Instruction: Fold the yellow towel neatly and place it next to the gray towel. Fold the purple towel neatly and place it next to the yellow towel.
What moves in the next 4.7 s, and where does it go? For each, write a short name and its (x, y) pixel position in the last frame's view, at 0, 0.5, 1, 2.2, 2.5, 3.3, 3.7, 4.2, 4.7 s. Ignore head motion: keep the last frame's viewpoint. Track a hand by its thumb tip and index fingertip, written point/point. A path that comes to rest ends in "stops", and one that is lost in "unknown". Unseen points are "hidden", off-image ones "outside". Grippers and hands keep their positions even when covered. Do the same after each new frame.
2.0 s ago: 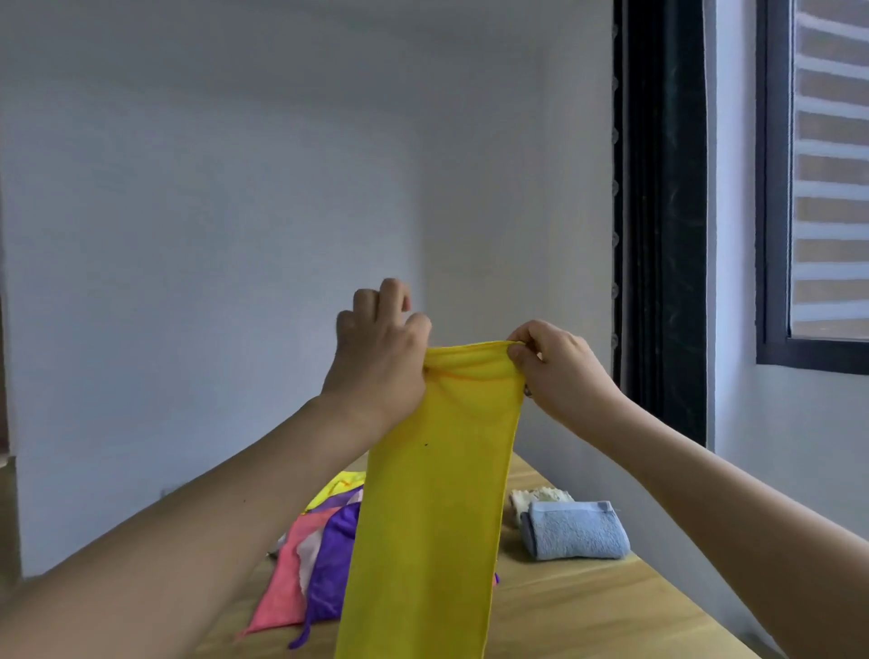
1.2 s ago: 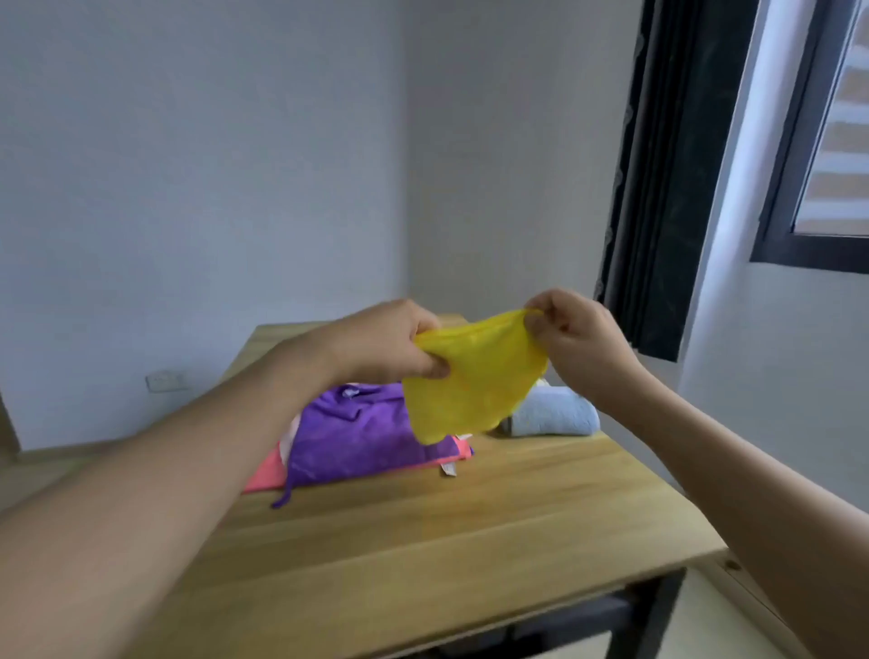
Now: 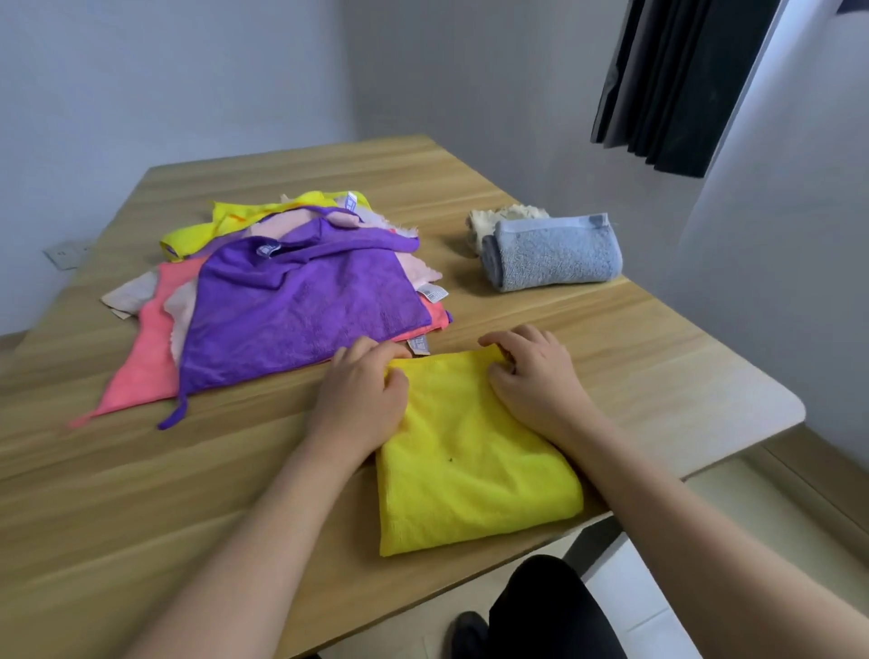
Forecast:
yellow towel: (464, 459) (466, 458) (484, 283) (547, 360) (594, 303) (608, 308) stops
purple towel: (299, 302) (299, 302) (299, 302) (299, 302) (299, 302) (299, 302) (302, 289) (293, 290) (320, 282)
left hand: (397, 368)/(407, 352) (405, 374)/(397, 367) (387, 270)/(388, 252) (502, 329)/(481, 321) (555, 281)/(530, 287) (421, 295)/(430, 302) (307, 360)/(303, 355) (286, 357)/(296, 349) (316, 324)/(320, 342)
right hand: (495, 364)/(480, 338) (487, 366)/(485, 358) (572, 265)/(564, 255) (603, 311)/(578, 293) (652, 265)/(659, 239) (496, 286)/(489, 261) (366, 353)/(365, 325) (371, 325)/(377, 333) (402, 288)/(408, 293)

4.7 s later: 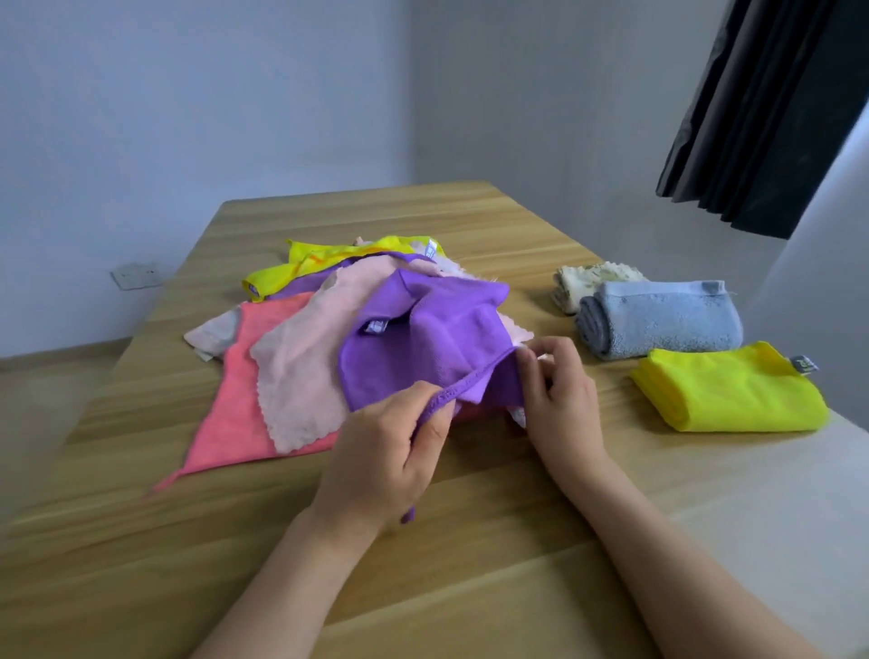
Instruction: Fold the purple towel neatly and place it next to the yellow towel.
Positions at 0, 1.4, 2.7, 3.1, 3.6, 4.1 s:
purple towel: (432, 342) outside hidden outside outside (627, 398)

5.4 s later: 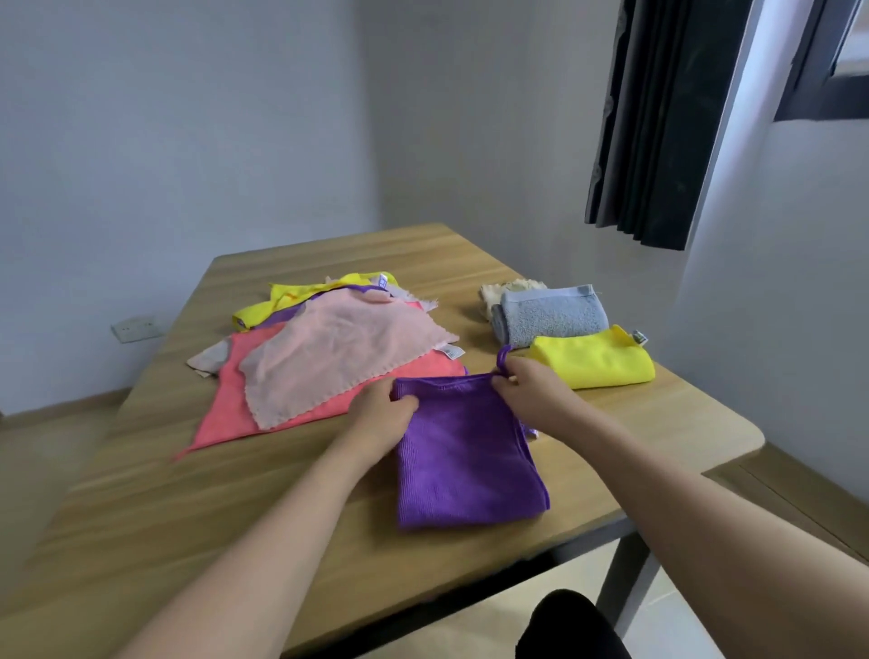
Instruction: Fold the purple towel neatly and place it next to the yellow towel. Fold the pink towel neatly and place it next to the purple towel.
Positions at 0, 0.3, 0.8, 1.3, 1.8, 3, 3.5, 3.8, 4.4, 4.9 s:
purple towel: (464, 451) (471, 463) (476, 477) (475, 471) (464, 317) (465, 462) (597, 425) (628, 421) (644, 418) (644, 418)
left hand: (414, 402)/(415, 409) (419, 395)/(417, 388) (422, 389)/(428, 377) (427, 404)/(426, 398) (400, 290)/(397, 279) (427, 426)/(419, 426) (560, 402)/(544, 393) (607, 391)/(593, 401) (552, 397)/(552, 408) (327, 402)/(329, 389)
right hand: (497, 377)/(502, 390) (484, 392)/(492, 393) (496, 390)/(498, 393) (488, 401)/(495, 397) (514, 281)/(517, 277) (506, 416)/(516, 420) (640, 373)/(635, 364) (685, 381)/(680, 392) (683, 360)/(691, 339) (418, 384)/(413, 375)

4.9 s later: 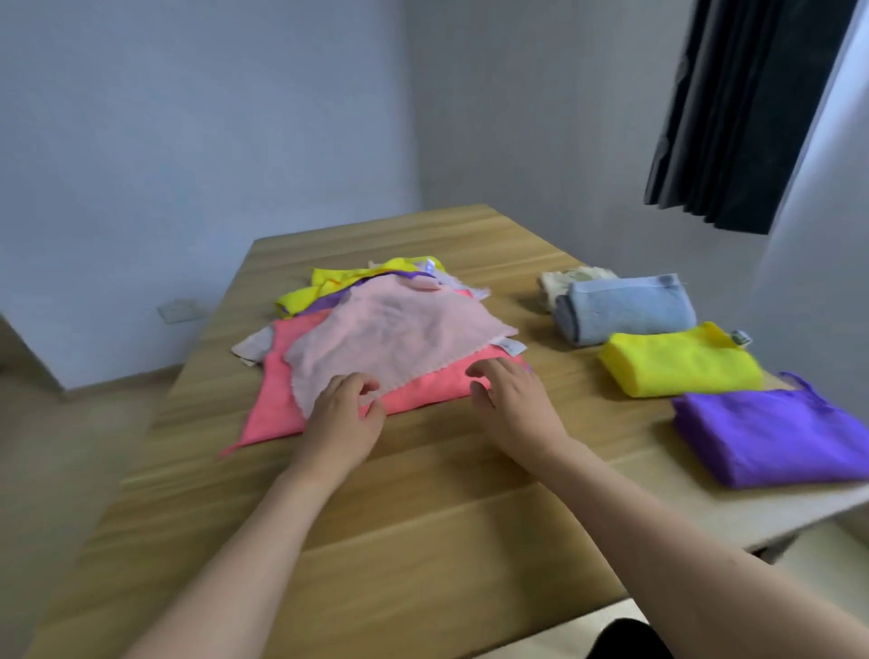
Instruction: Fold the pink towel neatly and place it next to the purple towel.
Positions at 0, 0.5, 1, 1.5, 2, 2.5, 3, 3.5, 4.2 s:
pale pink towel: (391, 333) (381, 334) (372, 311) (454, 302) (670, 296) (790, 272) (854, 260) (787, 320) outside
left hand: (374, 404)/(376, 390) (372, 392)/(368, 375) (358, 348)/(362, 352) (411, 161)/(423, 146) outside unknown
right hand: (476, 389)/(468, 378) (451, 365)/(435, 347) (462, 322)/(457, 321) (557, 290)/(564, 299) outside/(830, 108) outside outside outside outside

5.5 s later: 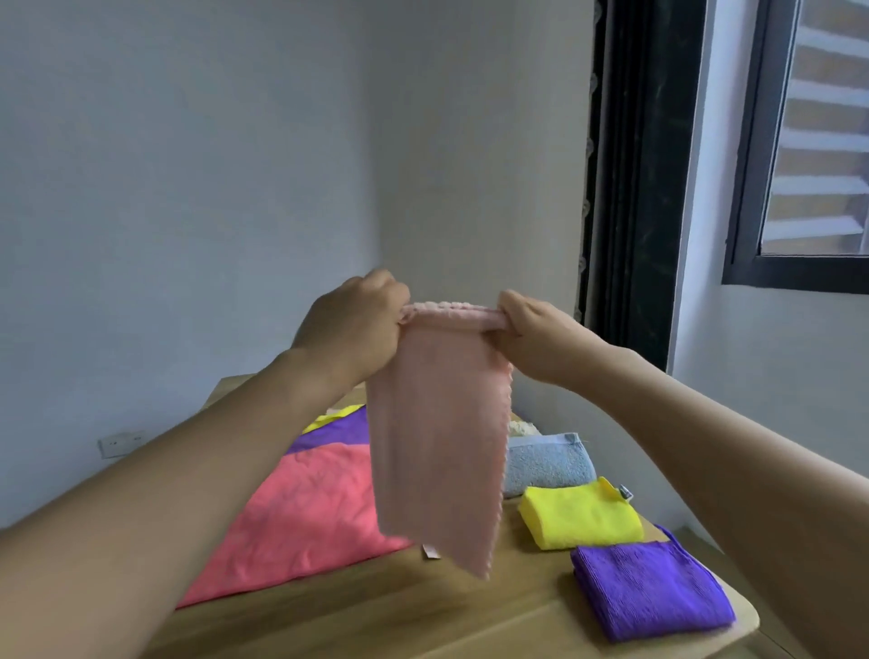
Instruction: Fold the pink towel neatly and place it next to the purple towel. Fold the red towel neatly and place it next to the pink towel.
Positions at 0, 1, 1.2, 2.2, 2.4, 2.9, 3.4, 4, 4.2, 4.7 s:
pale pink towel: (441, 432) outside (424, 640) (440, 518) (455, 624) (460, 650) (456, 646) (527, 652) outside outside
left hand: (395, 306)/(394, 311) (370, 596)/(360, 608) (373, 572)/(364, 553) (377, 515)/(386, 485) outside (405, 614)/(401, 604) (408, 600)/(405, 611) (460, 595)/(462, 599) (404, 565)/(398, 558) (329, 566)/(324, 565)
right hand: (493, 324)/(511, 326) (481, 581)/(498, 602) (471, 566)/(471, 566) (507, 496)/(488, 466) (520, 657)/(514, 639) (521, 606)/(528, 615) (507, 588)/(513, 590) (565, 566)/(554, 540) (507, 536)/(497, 505) (381, 558)/(391, 521)

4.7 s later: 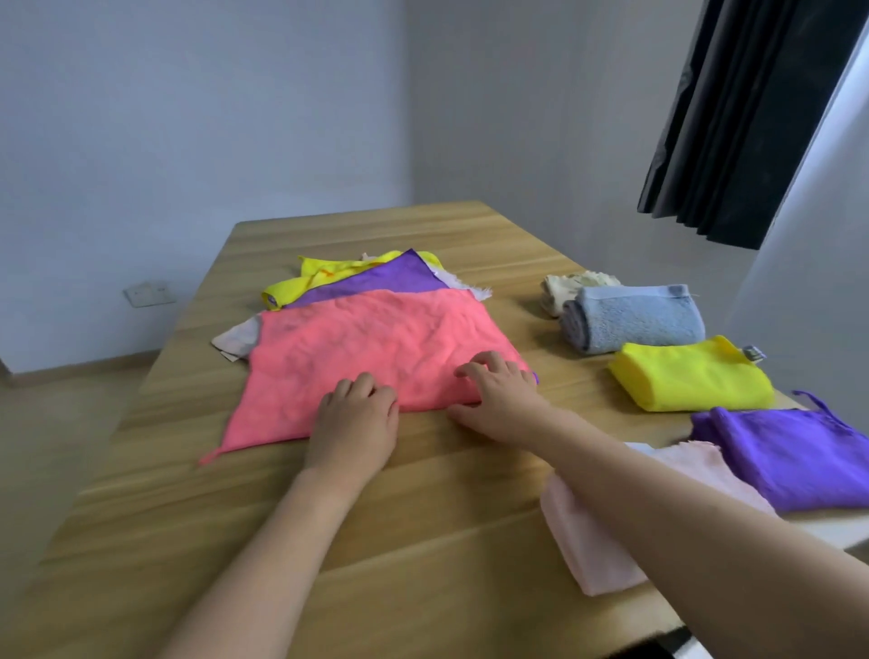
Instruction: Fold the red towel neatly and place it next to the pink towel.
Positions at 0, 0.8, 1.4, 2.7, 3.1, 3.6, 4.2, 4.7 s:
coral red towel: (373, 353) (376, 296) hidden hidden hidden hidden hidden hidden
left hand: (393, 413)/(386, 411) (324, 379)/(334, 369) unknown
right hand: (450, 408)/(457, 371) (532, 319)/(512, 327) (696, 61)/(716, 37) unknown

